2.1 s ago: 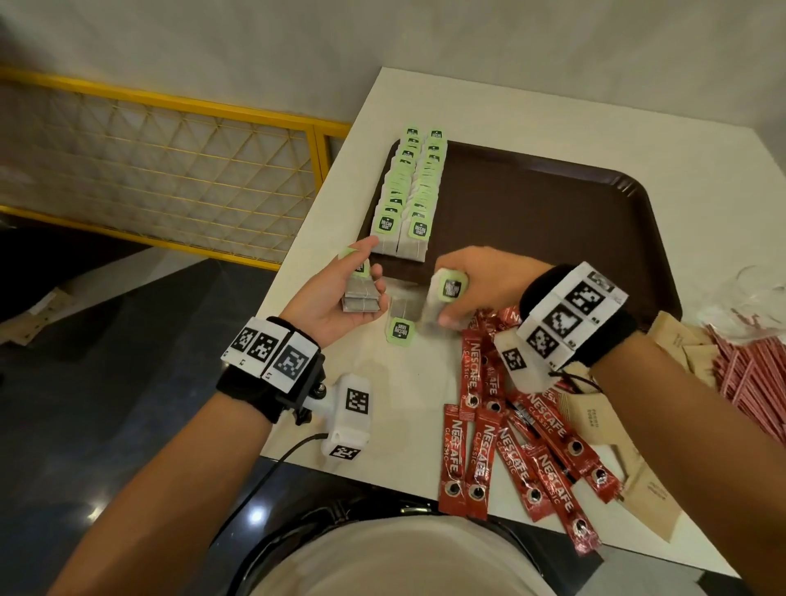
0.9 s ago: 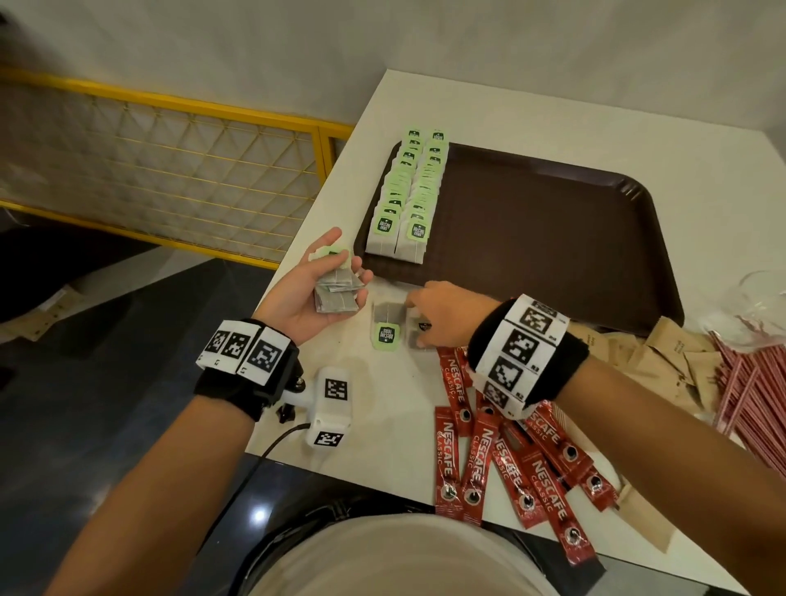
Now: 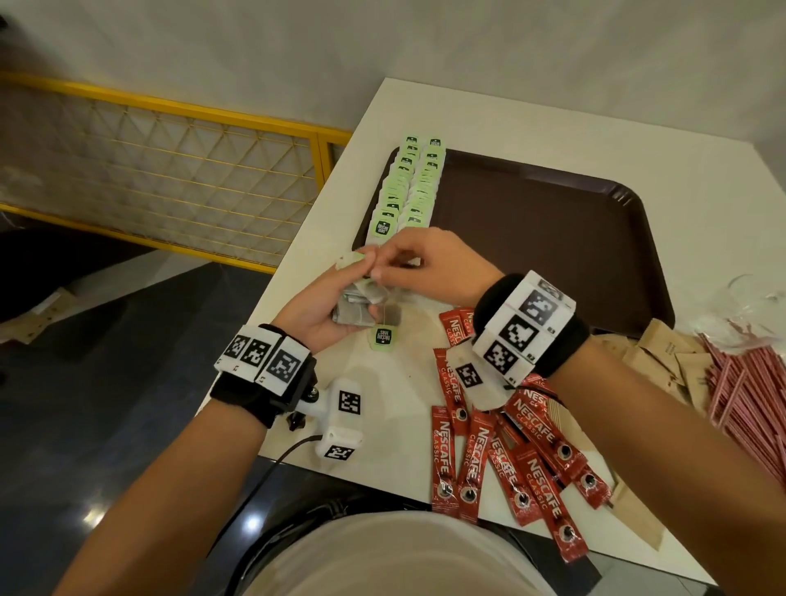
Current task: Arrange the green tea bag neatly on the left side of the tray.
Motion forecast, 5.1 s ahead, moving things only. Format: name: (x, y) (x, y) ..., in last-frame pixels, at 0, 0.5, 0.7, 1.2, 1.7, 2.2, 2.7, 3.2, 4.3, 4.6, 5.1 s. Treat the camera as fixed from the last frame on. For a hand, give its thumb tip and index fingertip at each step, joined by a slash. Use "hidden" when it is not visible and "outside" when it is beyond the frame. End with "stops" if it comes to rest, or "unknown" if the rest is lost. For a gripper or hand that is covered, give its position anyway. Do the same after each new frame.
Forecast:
stack of green tea bags: (355, 299) (320, 287) (319, 281) (336, 248) (348, 217) (350, 213) (356, 211) (363, 212) (353, 210) (354, 212) (345, 224)
green tea bag: (372, 286) (338, 271) (339, 271) hidden hidden hidden hidden hidden hidden hidden hidden
green tea bag: (384, 328) (383, 332) (393, 315) (385, 248) (382, 234) (391, 239) (406, 240) stops
left hand: (376, 253)/(390, 253) (334, 250)/(336, 245) (339, 261)/(343, 249) (365, 255)/(366, 244) (380, 229)/(376, 225) (377, 236)/(363, 225) (385, 241)/(356, 213) (384, 247)/(365, 215) (378, 188)/(379, 199) (375, 199)/(389, 193) (372, 199)/(379, 203)
right hand: (376, 269)/(377, 267) (391, 343)/(360, 321) (389, 340)/(391, 311) (380, 255)/(376, 253) (380, 241)/(384, 218) (383, 248)/(395, 230) (396, 247)/(412, 228) (405, 270)/(428, 245) (384, 177)/(397, 192) (391, 199)/(393, 195) (382, 206)/(379, 204)

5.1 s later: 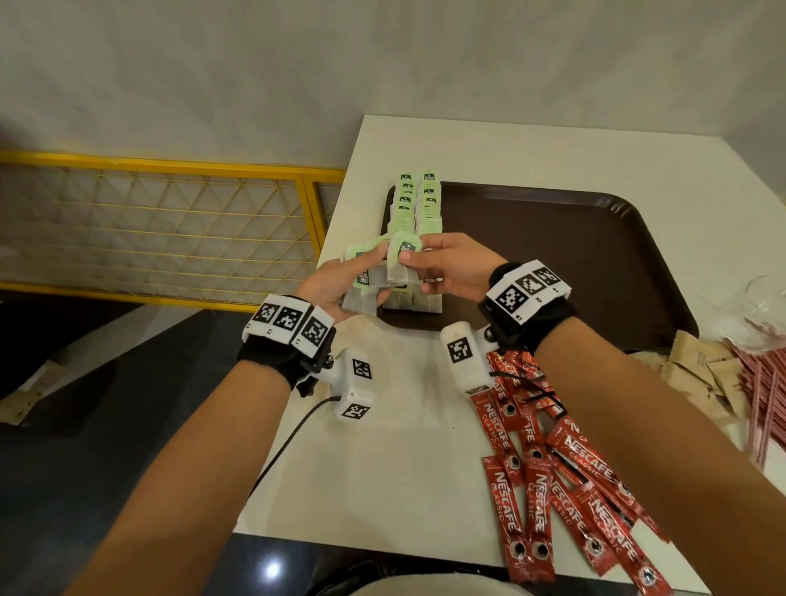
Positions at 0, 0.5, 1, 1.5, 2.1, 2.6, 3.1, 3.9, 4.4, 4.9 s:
stack of green tea bags: (362, 278) (370, 273) (373, 268) (384, 271) hidden hidden hidden hidden (380, 269) (376, 272)
green tea bag: (403, 258) (430, 293) (426, 292) (426, 291) (428, 298) (426, 291) (426, 287) (428, 277) stops
left hand: (387, 250)/(392, 251) (394, 295)/(382, 293) (401, 294)/(376, 273) (404, 297)/(381, 273) (405, 315)/(411, 271) (406, 314)/(406, 266) (411, 316)/(407, 266) (401, 304)/(390, 239) (399, 304)/(382, 236) (389, 304)/(385, 254)
right hand: (400, 258)/(394, 254) (429, 306)/(431, 293) (417, 305)/(435, 283) (421, 310)/(443, 280) (425, 306)/(440, 286) (419, 301)/(434, 286) (425, 315)/(433, 291) (416, 305)/(425, 265) (421, 310)/(431, 272) (422, 307)/(431, 273)

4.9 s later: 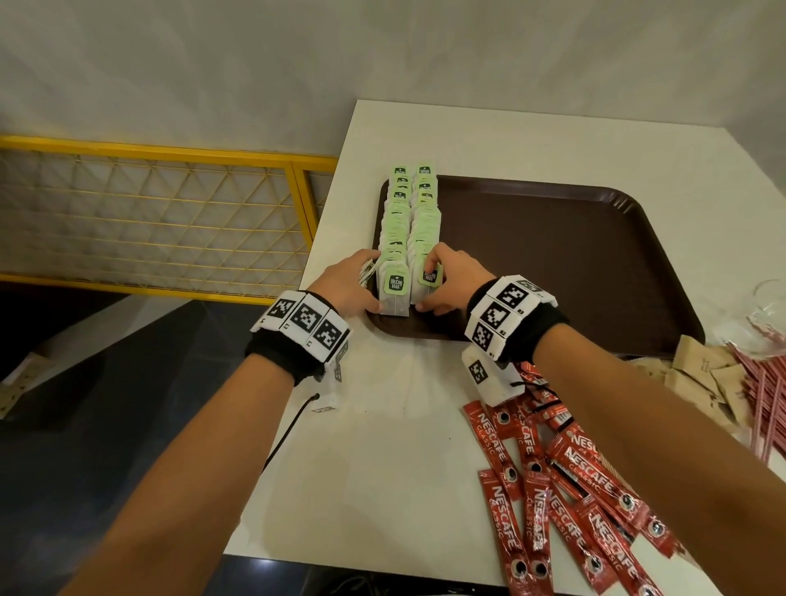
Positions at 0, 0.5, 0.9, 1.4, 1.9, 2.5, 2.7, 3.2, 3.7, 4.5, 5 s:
stack of green tea bags: (368, 272) (366, 267) (371, 258) (365, 262) (365, 277) (371, 283) (377, 288) (388, 270) (385, 286) (401, 299) (402, 298)
green tea bag: hidden hidden (396, 262) (406, 262) (429, 294) (426, 298) (428, 297) (429, 316) hidden hidden hidden
left hand: (383, 306)/(378, 252) (381, 222)/(384, 247) (394, 261)/(411, 239) (388, 241)/(396, 233) (386, 292)/(384, 289) (395, 306)/(379, 277) (392, 319)/(382, 282) (368, 230)/(401, 247) (392, 256)/(390, 268) (407, 311)/(405, 288) (420, 311)/(397, 276)
right hand: (417, 309)/(427, 274) (399, 243)/(416, 238) (389, 259)/(399, 247) (405, 261)/(412, 259) (437, 298)/(437, 288) (420, 312)/(440, 284) (418, 315)/(441, 284) (370, 289)/(394, 275) (432, 307)/(420, 289) (427, 306)/(446, 286) (428, 308)/(447, 286)

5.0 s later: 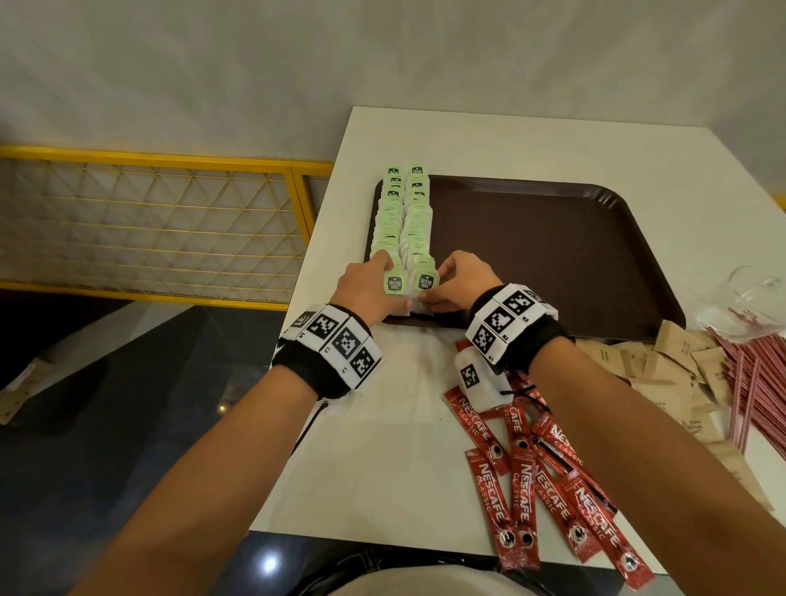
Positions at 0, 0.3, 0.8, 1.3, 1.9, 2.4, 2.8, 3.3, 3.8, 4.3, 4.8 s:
left hand: (412, 300)/(390, 268) (395, 291)/(388, 264) (398, 309)/(392, 279) (403, 307)/(394, 264) (392, 281)/(370, 252) (393, 280)/(375, 234) (392, 278)/(387, 232) (390, 261)/(370, 243) (382, 223)/(365, 215) (384, 200)/(372, 198) (391, 194)/(392, 193)
right hand: (420, 298)/(437, 276) (419, 296)/(437, 275) (423, 292)/(434, 277) (411, 302)/(417, 290) (414, 287)/(435, 250) (415, 283)/(433, 246) (414, 285)/(433, 260) (408, 268)/(428, 248) (421, 205)/(433, 220) (427, 175)/(436, 194) (421, 163)/(428, 186)

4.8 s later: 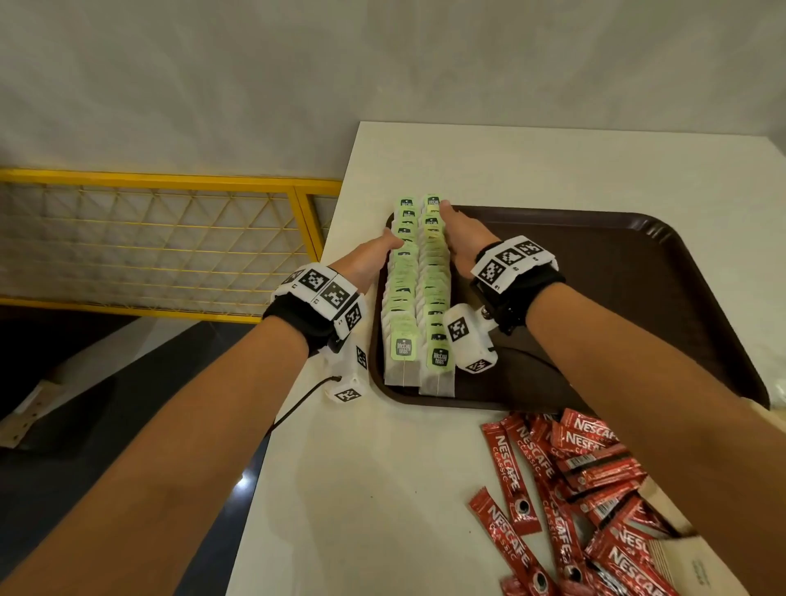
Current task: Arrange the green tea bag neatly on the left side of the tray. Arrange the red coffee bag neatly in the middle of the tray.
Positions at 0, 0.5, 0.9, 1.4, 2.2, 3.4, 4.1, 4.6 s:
stack of green tea bags: (403, 358) (403, 358) (403, 358) (406, 360) hidden (413, 375) stops
bunch of red Nescafe sachets: hidden hidden hidden hidden hidden (534, 468) (538, 474) (564, 424)
pile of red Nescafe sachets: (575, 510) (575, 510) (575, 510) (575, 510) (575, 510) (526, 460) (516, 447) (522, 470)
left hand: (404, 242)/(405, 235) (405, 306)/(389, 292) (412, 353)/(416, 305) (412, 377)/(410, 327) (468, 378)/(458, 322) (586, 592)/(610, 534) (558, 491)/(542, 470) (603, 412)/(602, 414)
right hand: (437, 200)/(445, 221) (473, 289)/(463, 306) (435, 338)/(454, 296) (437, 376)/(459, 338) (488, 303)/(503, 292) outside/(614, 524) (659, 487)/(624, 463) (634, 449)/(622, 432)

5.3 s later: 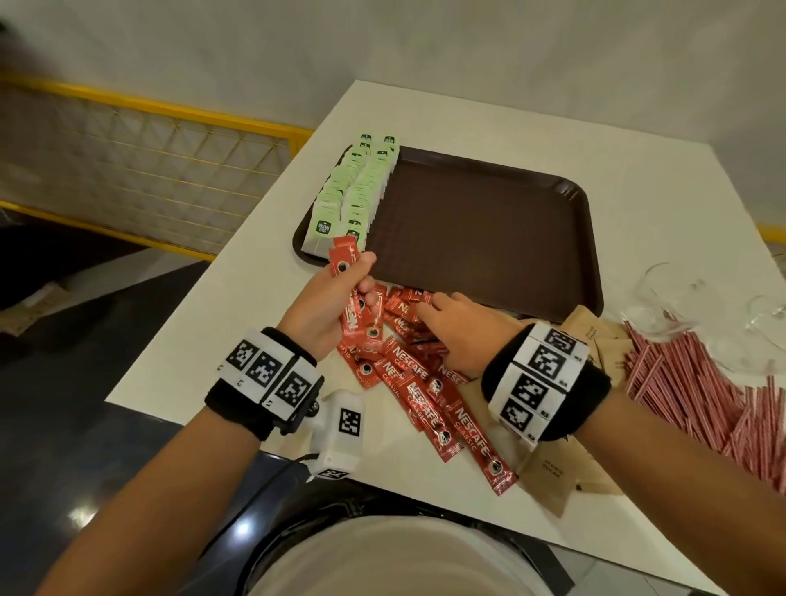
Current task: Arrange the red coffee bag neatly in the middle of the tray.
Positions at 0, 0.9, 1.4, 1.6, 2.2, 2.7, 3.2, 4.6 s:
bunch of red Nescafe sachets: (355, 292) (363, 276) (342, 268) (369, 281) (314, 252) (278, 215) (300, 217) (319, 181)
small bunch of red Nescafe sachets: (409, 312) (401, 348) (410, 336) (389, 288) (331, 243) hidden hidden hidden
single red Nescafe sachet: hidden hidden hidden hidden hidden (292, 204) (323, 198) (424, 157)
left hand: (374, 253)/(375, 258) (376, 233)/(378, 268) (352, 229)/(364, 255) (384, 233)/(432, 260) (313, 213)/(341, 211) (290, 190)/(313, 191) (315, 192)/(330, 194) (337, 162)/(341, 158)
right hand: (439, 348)/(414, 308) (393, 358)/(389, 344) (398, 342)/(387, 332) (374, 292)/(374, 288) (301, 257)/(328, 229) (286, 223)/(307, 203) (327, 210)/(329, 197) (432, 156)/(443, 160)

